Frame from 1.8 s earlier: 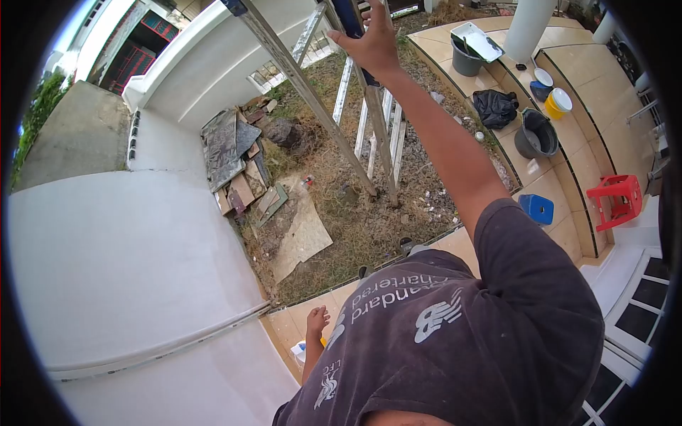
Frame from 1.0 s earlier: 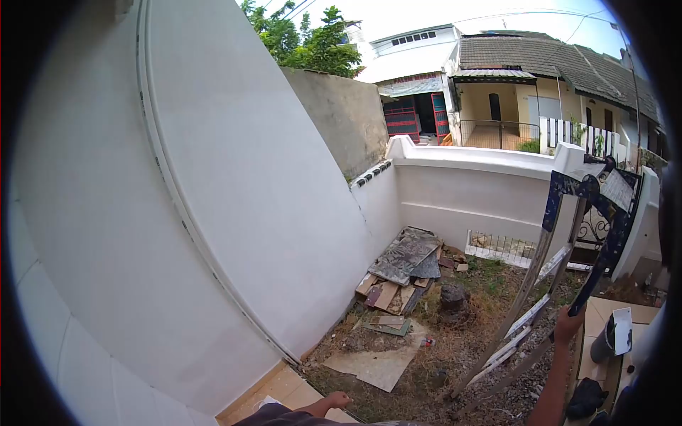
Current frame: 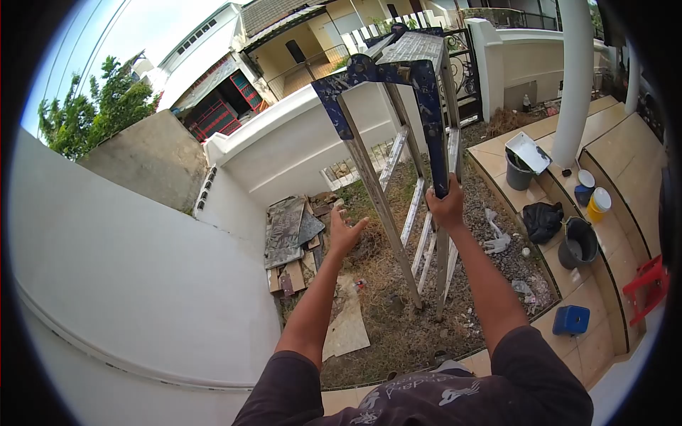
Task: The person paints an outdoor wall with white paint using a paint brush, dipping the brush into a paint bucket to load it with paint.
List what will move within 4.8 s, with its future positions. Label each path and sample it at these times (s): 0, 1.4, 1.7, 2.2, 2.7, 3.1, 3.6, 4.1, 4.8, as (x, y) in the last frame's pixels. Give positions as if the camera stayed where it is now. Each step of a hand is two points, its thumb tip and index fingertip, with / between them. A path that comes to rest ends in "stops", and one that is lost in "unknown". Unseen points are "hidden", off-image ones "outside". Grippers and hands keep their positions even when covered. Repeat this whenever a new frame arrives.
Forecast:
aluminium stepladder with blue hinges: (410, 170) (431, 236) (386, 253) (252, 296) (229, 310) (226, 301) (212, 304) (220, 297) (210, 306)
left hand: (366, 218)/(342, 203) (389, 277)/(381, 277) (310, 291)/(300, 289) (215, 320)/(212, 323) (216, 334)/(213, 334) (226, 339)/(213, 335) outside (224, 348)/(217, 350) (182, 316)/(193, 317)
right hand: (431, 189)/(439, 183) (501, 262)/(507, 259) (477, 275)/(484, 267) (313, 307)/(314, 302) (262, 312)/(262, 308) (256, 309)/(256, 303) (252, 307)/(248, 293) (260, 307)/(255, 292) (233, 300)/(231, 296)

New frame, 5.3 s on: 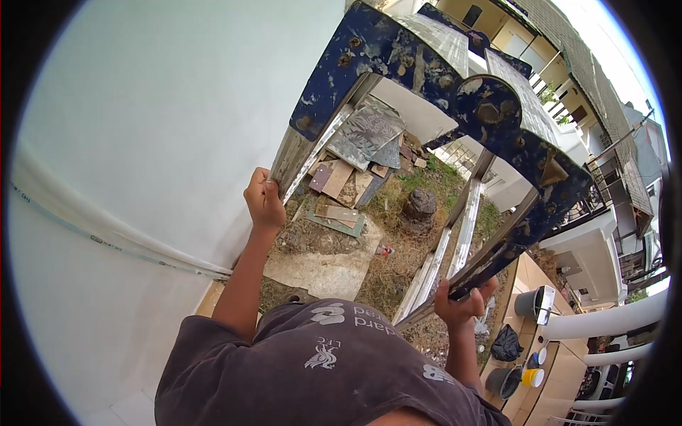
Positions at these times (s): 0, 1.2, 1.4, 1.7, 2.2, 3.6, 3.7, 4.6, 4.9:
aluminium stepladder with blue hinges: (389, 181) (381, 205) (384, 194) (381, 184) (380, 186) (386, 214) stops
left hand: (267, 181)/(273, 186) (273, 184)/(274, 184) (272, 182)/(272, 182) (271, 183)/(271, 183) (272, 185)/(271, 183) (337, 261)/(318, 231) (382, 292)/(371, 267) (478, 263)/(472, 233) (479, 263)/(472, 232)
right hand: (452, 279)/(474, 285) (407, 248)/(391, 227) (394, 216)/(384, 192) (383, 208)/(381, 192) (392, 180)/(404, 162) (414, 410)/(410, 414) (410, 415)/(407, 419) (428, 420)/(426, 421) (448, 394)/(446, 396)

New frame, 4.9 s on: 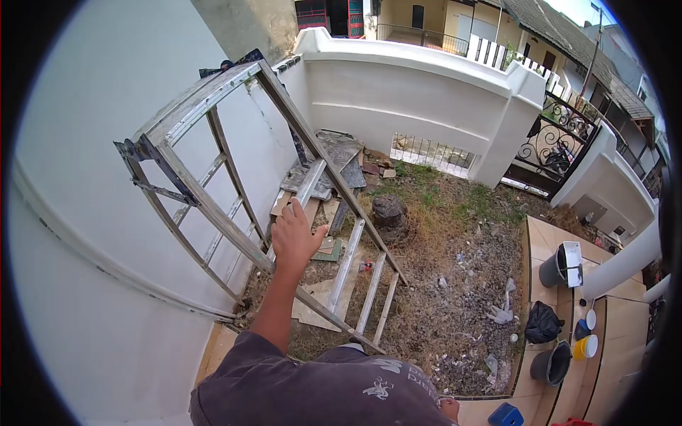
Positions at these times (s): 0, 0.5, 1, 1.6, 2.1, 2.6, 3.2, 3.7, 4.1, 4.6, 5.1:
left hand: (323, 227)/(292, 200) (334, 215)/(291, 206) (331, 210)/(288, 203) (296, 188)/(281, 212) (301, 188)/(285, 211) (260, 199)/(263, 220) (252, 215)/(258, 228) (250, 219)/(257, 232) (250, 218)/(257, 231) (250, 219)/(256, 232) (262, 210)/(260, 225)
right hand: (444, 400)/(443, 402) (465, 324)/(465, 322) (507, 342)/(508, 339) (517, 298)/(516, 302) (445, 208)/(445, 207) (315, 158)/(297, 149) (313, 159)/(317, 163) (235, 94)/(232, 100) (229, 95)/(227, 97) (241, 88)/(231, 90) (240, 90)/(234, 92)

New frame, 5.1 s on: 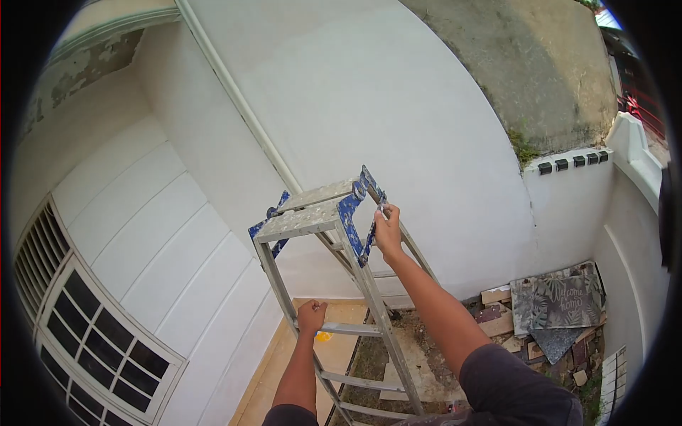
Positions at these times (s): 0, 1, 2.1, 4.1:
left hand: (326, 303)/(319, 307) (335, 317)/(330, 319) outside (249, 339)/(249, 342)
right hand: (378, 213)/(384, 207) (459, 376)/(465, 371) outside (308, 342)/(311, 344)

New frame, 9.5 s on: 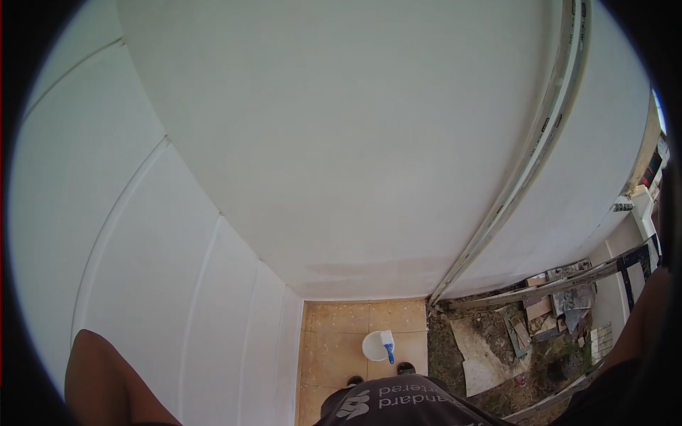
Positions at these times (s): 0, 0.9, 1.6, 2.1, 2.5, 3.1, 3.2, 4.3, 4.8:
paint brush with blue handle: (388, 345) (388, 345) (388, 345) (388, 345) (388, 345) (389, 344) (389, 344) (397, 341) (415, 355)

